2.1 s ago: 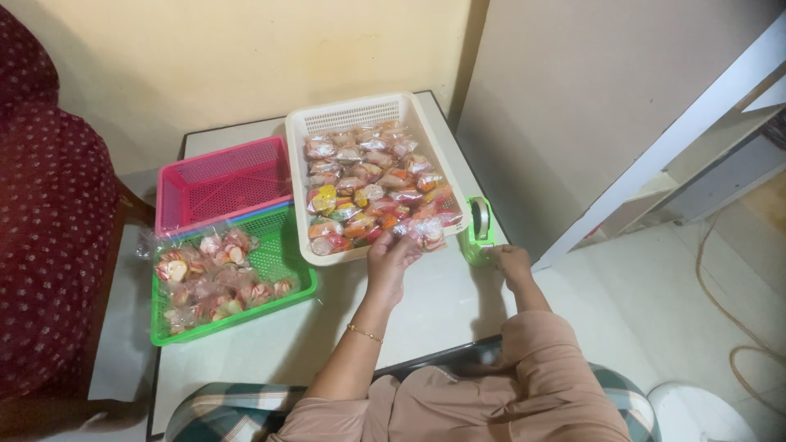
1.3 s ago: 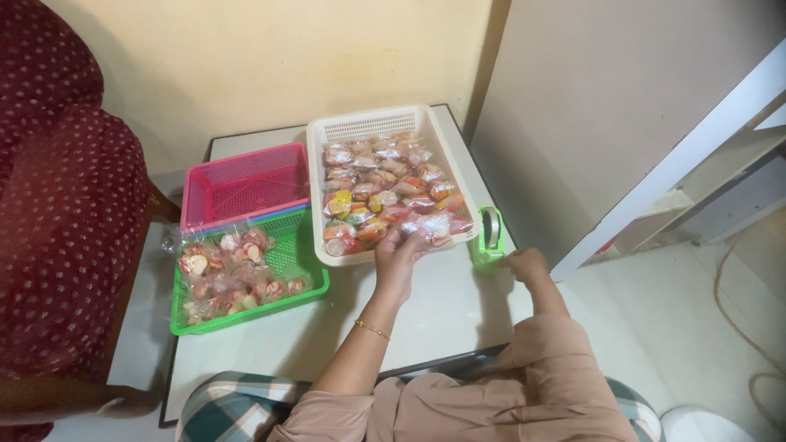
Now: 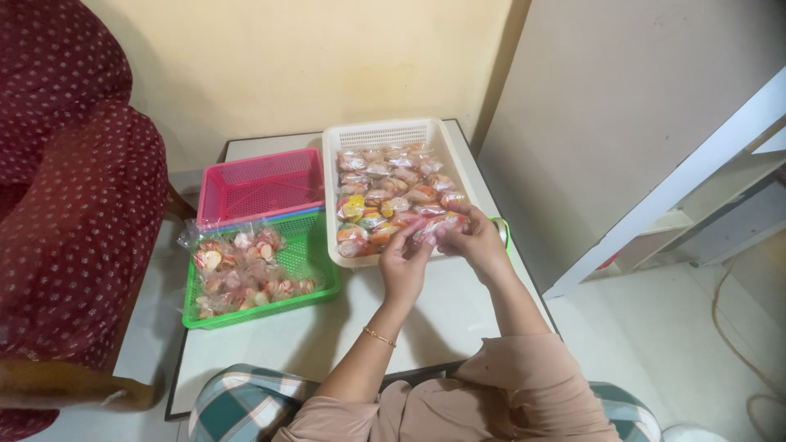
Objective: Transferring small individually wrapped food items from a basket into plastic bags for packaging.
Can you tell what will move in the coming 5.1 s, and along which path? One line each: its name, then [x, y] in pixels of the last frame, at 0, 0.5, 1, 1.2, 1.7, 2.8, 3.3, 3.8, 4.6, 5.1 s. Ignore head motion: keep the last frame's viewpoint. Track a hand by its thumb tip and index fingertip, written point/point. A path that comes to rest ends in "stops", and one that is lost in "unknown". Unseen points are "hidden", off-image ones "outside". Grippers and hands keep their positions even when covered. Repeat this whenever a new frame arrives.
clear packet of red-edged crackers: [438, 228] [435, 229] [420, 225] [418, 222] [430, 224] [433, 212] [433, 166] [434, 167] [429, 171] [429, 171]
left hand: [433, 238]/[420, 219] [430, 240]/[417, 219] [418, 231]/[415, 231] [415, 226]/[410, 228] [403, 229]/[419, 218] [425, 213]/[423, 199] [440, 169]/[426, 141] [430, 179]/[427, 167] [423, 195]/[428, 182] [318, 214]/[324, 207]
right hand: [439, 232]/[449, 207] [435, 231]/[442, 213] [427, 234]/[433, 225] [435, 240]/[442, 211] [422, 234]/[440, 208] [434, 220]/[435, 205] [429, 182]/[435, 161] [434, 163]/[440, 161] [447, 184]/[444, 174] [390, 193]/[384, 187]

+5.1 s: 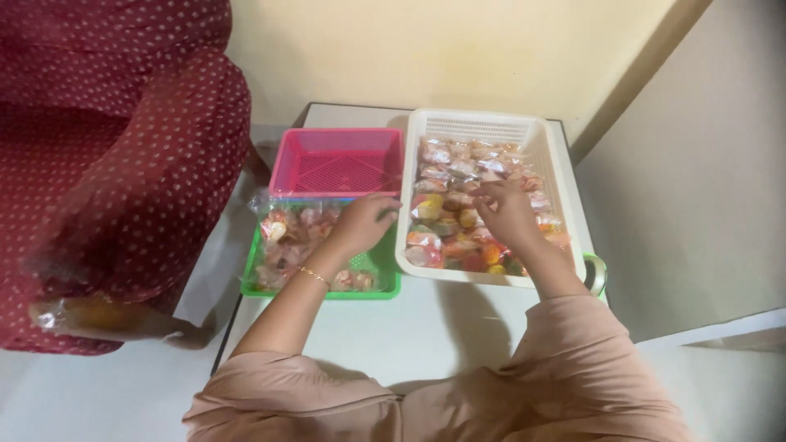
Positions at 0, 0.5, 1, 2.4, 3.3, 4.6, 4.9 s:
clear packet of white round crackers: [359, 281] [358, 278] [357, 275] [462, 251] [470, 258] [470, 252] [478, 251]
left hand: [395, 215]/[401, 207] [364, 287]/[363, 282] [344, 266]/[348, 263] [446, 226]/[445, 228] [479, 272]/[473, 241] [464, 223]/[464, 221] [474, 228]/[472, 215]
right hand: [477, 204]/[471, 195] [392, 269]/[375, 270] [391, 262]/[386, 255] [495, 248]/[497, 246] [476, 215]/[479, 216] [479, 235]/[476, 209] [494, 212]/[480, 204]

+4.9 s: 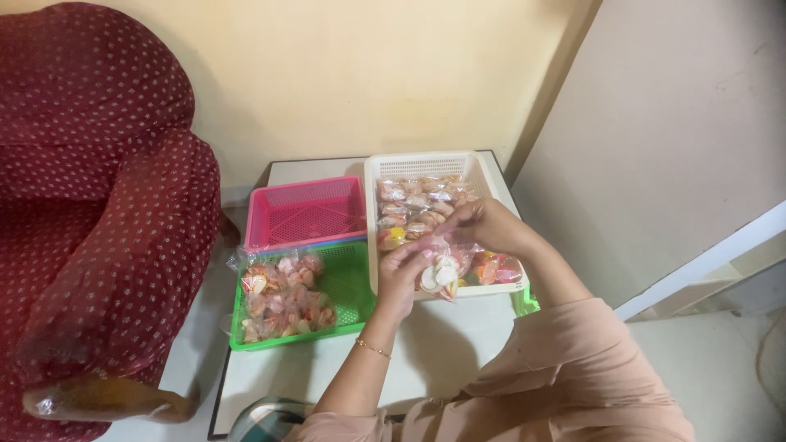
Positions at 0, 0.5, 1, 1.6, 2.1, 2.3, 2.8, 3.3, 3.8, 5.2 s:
left hand: [435, 249]/[431, 240] [431, 247]/[423, 245] [434, 248]/[430, 246] [436, 248]/[431, 246] [437, 245]/[431, 240] [445, 241]/[441, 231] [437, 235]/[439, 224] [435, 232]/[435, 224] [432, 221]/[434, 219] [441, 250]/[442, 239]
right hand: [447, 235]/[436, 230] [452, 233]/[437, 238] [471, 207]/[469, 185] [448, 244]/[449, 242] [444, 246]/[445, 246] [442, 251]/[443, 250] [440, 255]/[441, 244] [448, 260]/[440, 248] [444, 257]/[444, 248] [448, 251]/[447, 244]

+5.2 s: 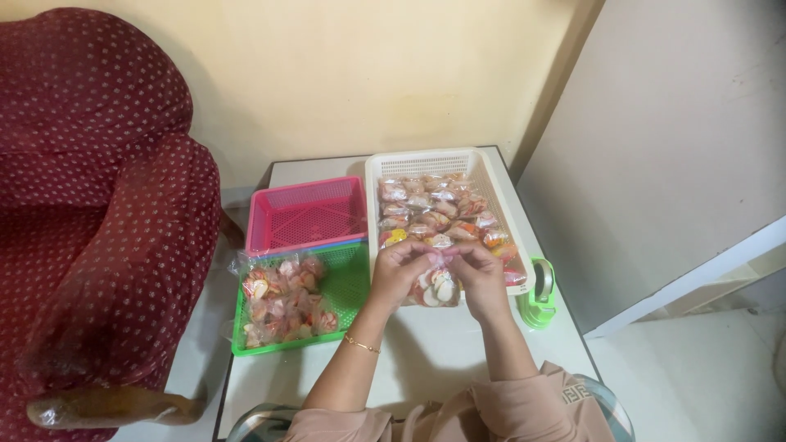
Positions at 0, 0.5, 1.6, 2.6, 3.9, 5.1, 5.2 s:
clear packet of white round crackers: [436, 280] [436, 271] [439, 272] [434, 258] [436, 258] [507, 264] [508, 264]
left hand: [438, 257]/[439, 246] [437, 257]/[433, 242] [438, 263]/[433, 249] [432, 260]/[417, 243] [441, 260]/[429, 242] [506, 265]/[494, 254] [509, 264]/[495, 250]
right hand: [446, 257]/[445, 250] [433, 261]/[434, 250] [441, 255]/[441, 247] [433, 258]/[436, 253] [443, 254]/[441, 247] [545, 299]/[550, 303] [547, 300]/[555, 304]

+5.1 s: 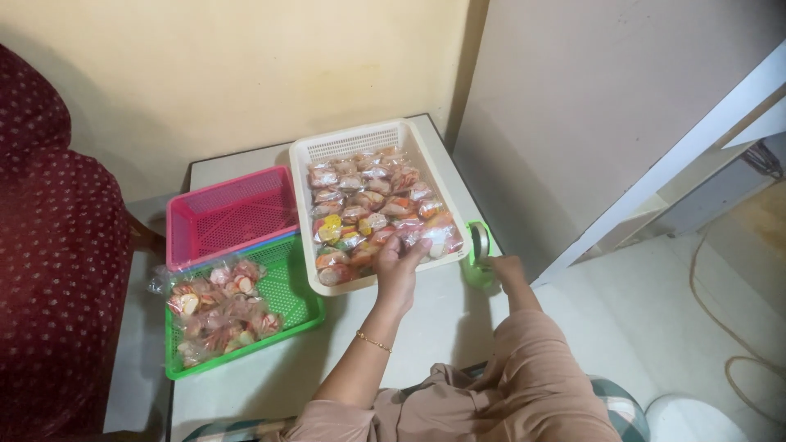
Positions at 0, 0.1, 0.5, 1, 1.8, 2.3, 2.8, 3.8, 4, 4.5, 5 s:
clear packet of white round crackers: [432, 237] [433, 237] [435, 235] [439, 234] [436, 235] [415, 229] [414, 230] [407, 238] [403, 237] [387, 235] [373, 238]
left hand: [431, 239]/[419, 230] [433, 237]/[419, 225] [431, 237]/[419, 227] [436, 234]/[423, 223] [435, 235]/[421, 222] [416, 230]/[401, 217] [413, 233]/[400, 219] [415, 243]/[401, 224] [404, 241]/[391, 224] [387, 233]/[376, 221] [353, 228]/[363, 215]
right hand: [483, 262]/[489, 264] [485, 263]/[494, 265] [489, 265]/[498, 266] [491, 279]/[490, 279] [495, 282]/[492, 285] [446, 252]/[445, 243] [422, 247]/[438, 209] [415, 233]/[420, 220] [407, 240]/[417, 223] [397, 245]/[410, 224] [388, 257]/[398, 229]

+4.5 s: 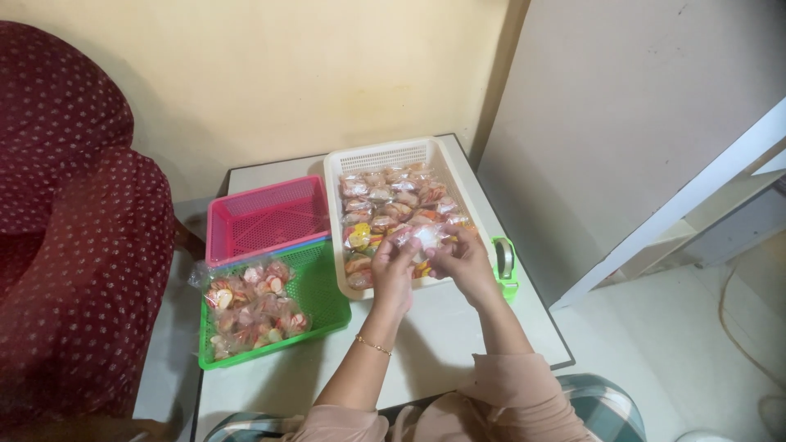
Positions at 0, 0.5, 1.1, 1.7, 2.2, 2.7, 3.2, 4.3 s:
clear packet of white round crackers: [422, 238] [411, 239] [427, 241] [412, 245] [389, 198] [376, 171] [377, 181] [368, 191]
left hand: [420, 238]/[409, 227] [388, 231]/[397, 220] [425, 251]/[412, 231] [417, 258]/[406, 242] [393, 208]/[384, 192] [378, 183]/[372, 167] [378, 188]/[373, 176] [277, 299]/[277, 298]
right hand: [428, 250]/[440, 233] [419, 261]/[429, 236] [426, 255]/[427, 238] [419, 261]/[422, 238] [392, 202]/[395, 190] [377, 168]/[383, 162] [379, 197]/[376, 182] [312, 287]/[295, 286]

